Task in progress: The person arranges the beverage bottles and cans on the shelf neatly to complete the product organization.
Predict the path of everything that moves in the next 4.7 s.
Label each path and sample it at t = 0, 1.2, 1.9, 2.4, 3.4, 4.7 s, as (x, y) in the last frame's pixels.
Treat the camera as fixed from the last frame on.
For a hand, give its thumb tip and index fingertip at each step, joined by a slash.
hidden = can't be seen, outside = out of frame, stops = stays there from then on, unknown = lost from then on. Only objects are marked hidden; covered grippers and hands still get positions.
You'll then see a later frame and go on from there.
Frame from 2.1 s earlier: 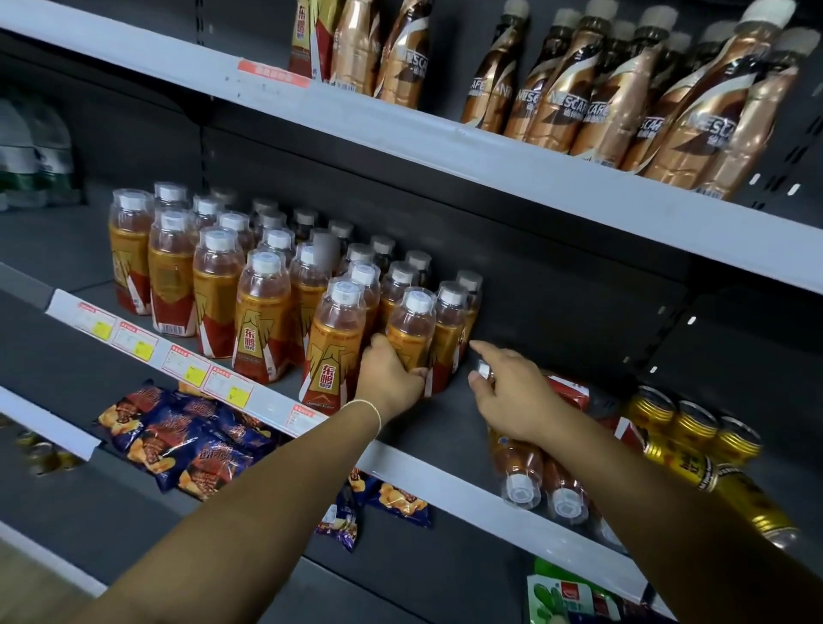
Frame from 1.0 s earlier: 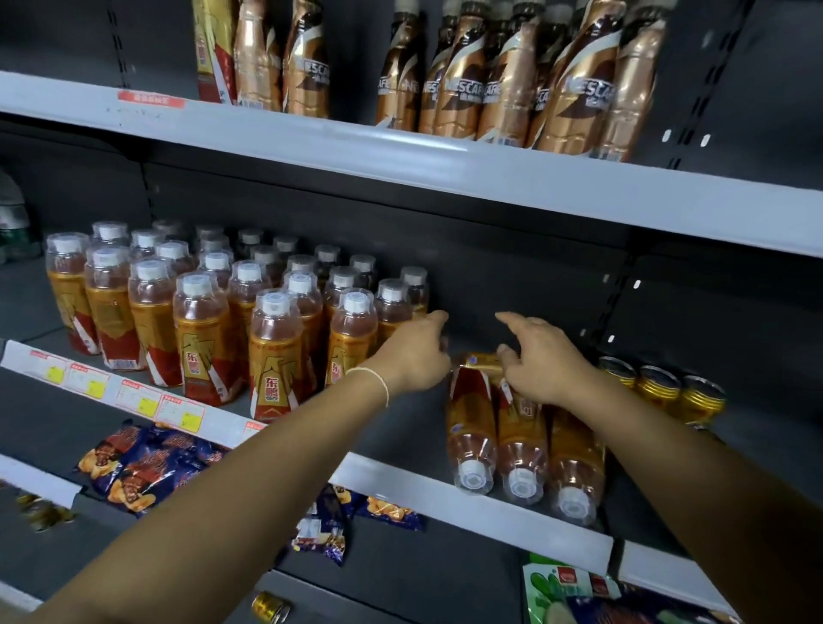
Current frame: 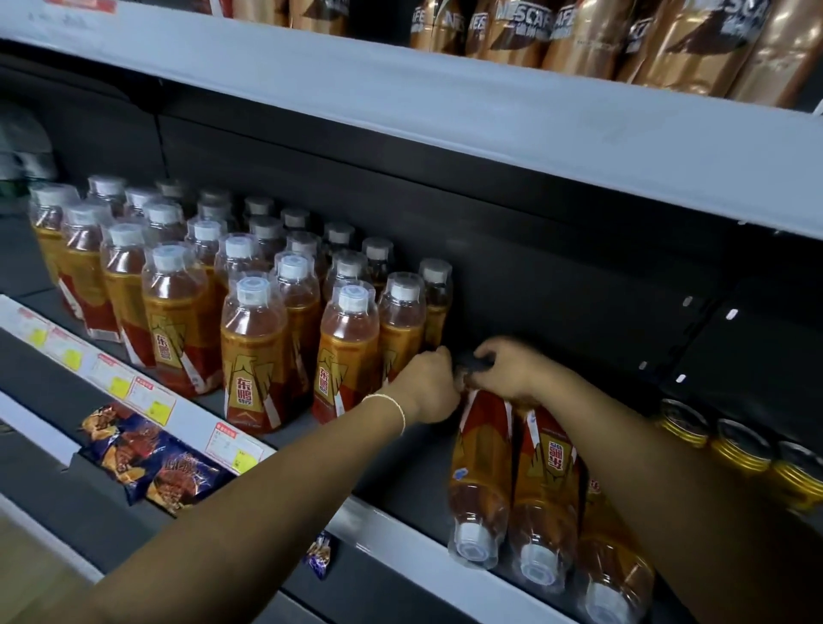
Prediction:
amber drink bottle with white cap: (473, 371) (568, 359) (576, 361) (525, 351) (506, 331) (506, 331)
amber drink bottle with white cap: (481, 473) (481, 473) (481, 473) (481, 473) (482, 477) (476, 382)
left hand: (448, 378)/(440, 349) (544, 379)/(528, 359) (568, 392)/(551, 369) (492, 391)/(480, 397) (463, 454)/(522, 420) (476, 430)/(451, 383)
right hand: (462, 376)/(475, 349) (566, 333)/(579, 316) (562, 341)/(595, 322) (510, 334)/(554, 306) (535, 370)/(549, 340) (457, 394)/(494, 354)

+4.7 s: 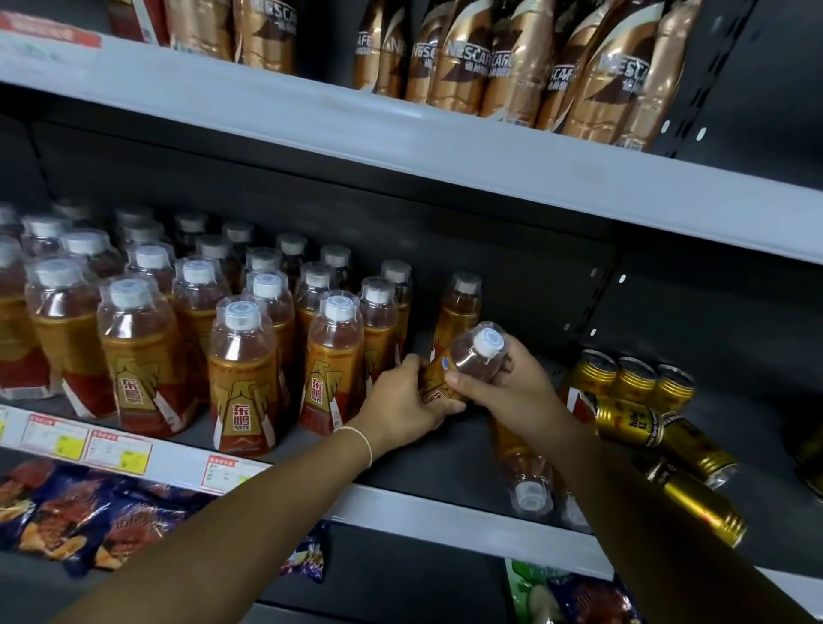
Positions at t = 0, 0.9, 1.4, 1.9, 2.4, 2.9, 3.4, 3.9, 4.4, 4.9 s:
amber drink bottle with white cap: (460, 364) (433, 352) (433, 350) (446, 343) stops
amber drink bottle with white cap: (522, 461) (522, 461) (522, 461) (522, 461) (515, 444) (498, 419) (467, 411) (417, 387) (410, 372) (404, 375)
amber drink bottle with white cap: (576, 476) (576, 476) (576, 476) (576, 476) (589, 464) (560, 465) (557, 440) (557, 440) (557, 440) (559, 452)
left hand: (462, 405)/(430, 370) (415, 410)/(410, 363) (417, 415)/(411, 361) (501, 457)/(536, 416) (498, 471)/(547, 433) (512, 458)/(517, 387) (502, 402)/(473, 359) (410, 372)/(397, 388) (411, 376)/(392, 379) (547, 434)/(533, 432)
right hand: (448, 378)/(468, 338) (417, 341)/(444, 320) (421, 342)/(438, 328) (538, 368)/(544, 356) (581, 406)/(579, 392) (543, 420)/(536, 397) (455, 457)/(470, 401) (398, 438)/(416, 404) (390, 422)/(409, 396) (552, 376)/(551, 361)

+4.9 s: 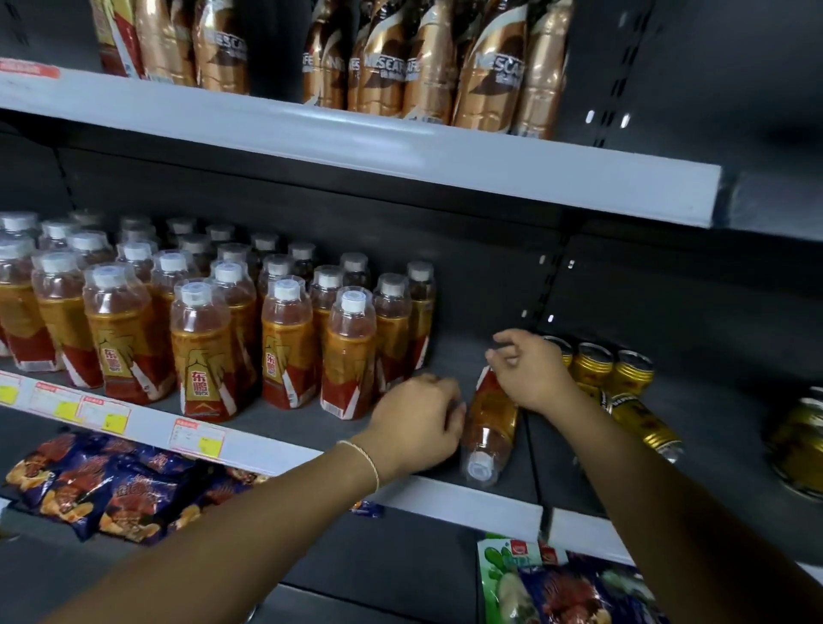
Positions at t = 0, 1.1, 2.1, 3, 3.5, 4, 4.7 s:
amber drink bottle with white cap: (490, 422) (477, 386) (456, 331) (453, 321) stops
left hand: (464, 399)/(455, 398) (487, 359)/(455, 339) (414, 405)/(431, 365) (412, 399)/(418, 357) (418, 402)/(428, 364) (527, 402)/(524, 374) (530, 398)/(539, 397)
right hand: (488, 353)/(493, 341) (458, 425)/(475, 364) (437, 370)/(457, 351) (438, 355)/(459, 345) (487, 360)/(501, 340) (615, 376)/(612, 357) (568, 417)/(565, 373)

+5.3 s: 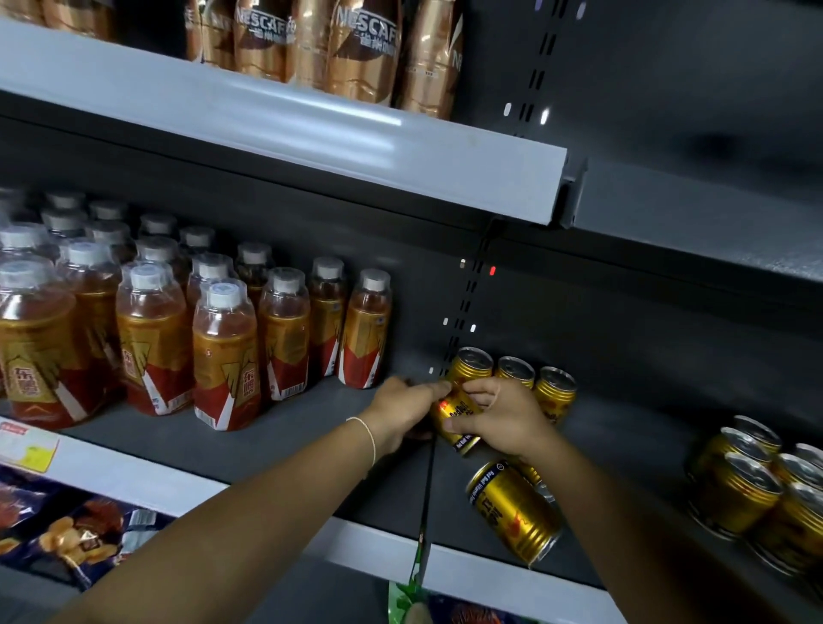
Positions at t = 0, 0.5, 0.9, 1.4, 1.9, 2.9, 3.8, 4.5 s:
gold Red Bull can: (457, 418) (458, 404) (472, 403) stops
gold Red Bull can: (534, 476) (534, 476) (534, 476) (534, 476) (543, 462) (546, 438) (523, 419) (533, 424)
gold Red Bull can: (513, 511) (513, 511) (513, 511) (513, 511) (513, 511) (513, 511) (513, 511) (533, 507)
left hand: (452, 382)/(435, 388) (466, 385)/(437, 349) (482, 407)/(469, 355) (497, 400)/(514, 373) (507, 431)/(525, 410) (523, 446)/(522, 444) (510, 442)/(499, 463) (492, 434)/(481, 463)
right hand: (444, 430)/(460, 388) (491, 396)/(490, 385) (540, 408)/(537, 402) (539, 426)/(544, 435) (535, 477)/(543, 457) (535, 439)/(556, 400) (515, 428)/(539, 398) (527, 532)/(518, 470)

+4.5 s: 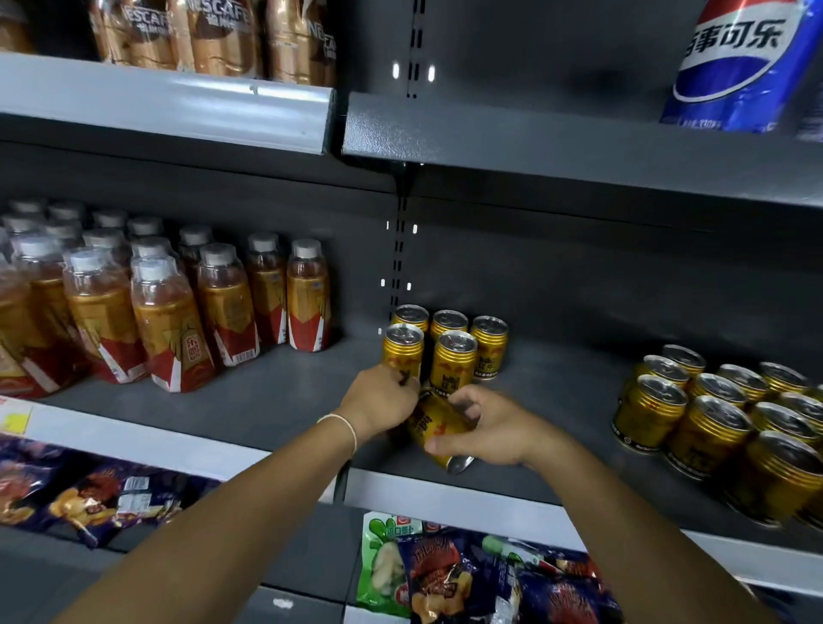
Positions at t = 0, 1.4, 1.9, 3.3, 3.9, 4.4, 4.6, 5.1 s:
gold Red Bull can: (403, 352) (403, 352) (403, 355) (415, 392) (411, 390) stops
gold Red Bull can: (442, 431) (513, 404) (501, 393) stops
left hand: (415, 375)/(405, 401) (451, 401)/(455, 384) (402, 369)/(391, 336) (391, 417)/(397, 359) (405, 336)/(394, 292) (408, 336)/(399, 314) (409, 335)/(397, 314) (360, 344)/(369, 343)
right hand: (427, 448)/(441, 405) (504, 393)/(517, 351) (433, 349)/(444, 342) (393, 385)/(414, 357) (389, 394)/(416, 359) (387, 392)/(414, 358) (386, 392)/(415, 358) (388, 415)/(414, 359)

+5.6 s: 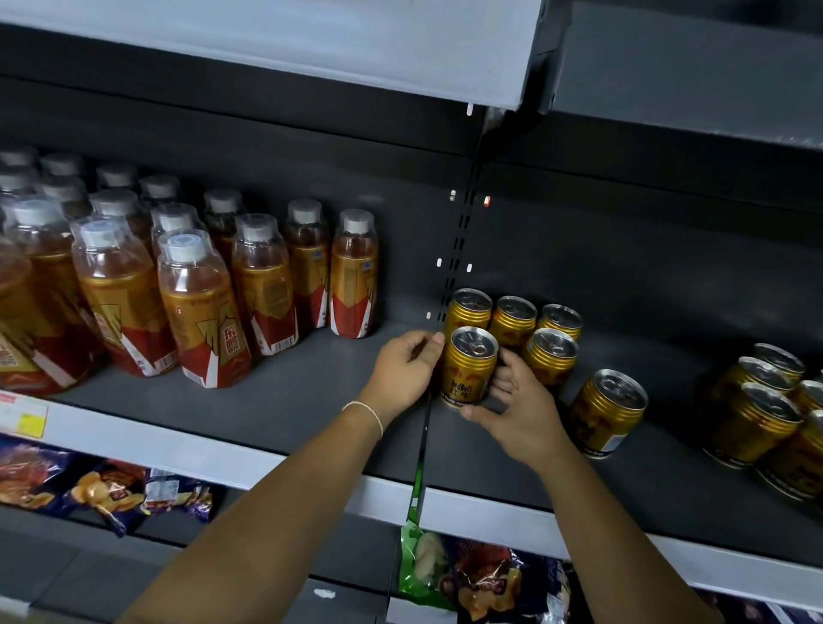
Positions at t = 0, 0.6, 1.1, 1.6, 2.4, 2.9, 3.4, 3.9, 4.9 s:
gold Red Bull can: (468, 367) (468, 351) stops
gold Red Bull can: (549, 359) (549, 359) (549, 359) (549, 359) (521, 372) (493, 390) (475, 389) (467, 385) (468, 388)
left hand: (440, 335)/(447, 349) (437, 343)/(451, 346) (436, 340)/(451, 334) (430, 352)/(433, 339) (473, 370)/(448, 340) (443, 363)/(455, 358) (420, 404)/(446, 371) (413, 395)/(439, 369) (425, 397)/(444, 372)
right hand: (457, 413)/(485, 350) (462, 386)/(485, 341) (464, 383)/(487, 343) (509, 365)/(511, 346) (515, 349)/(525, 344) (488, 392)/(509, 352) (472, 423)/(491, 379) (463, 422)/(485, 372) (481, 411)/(501, 369)

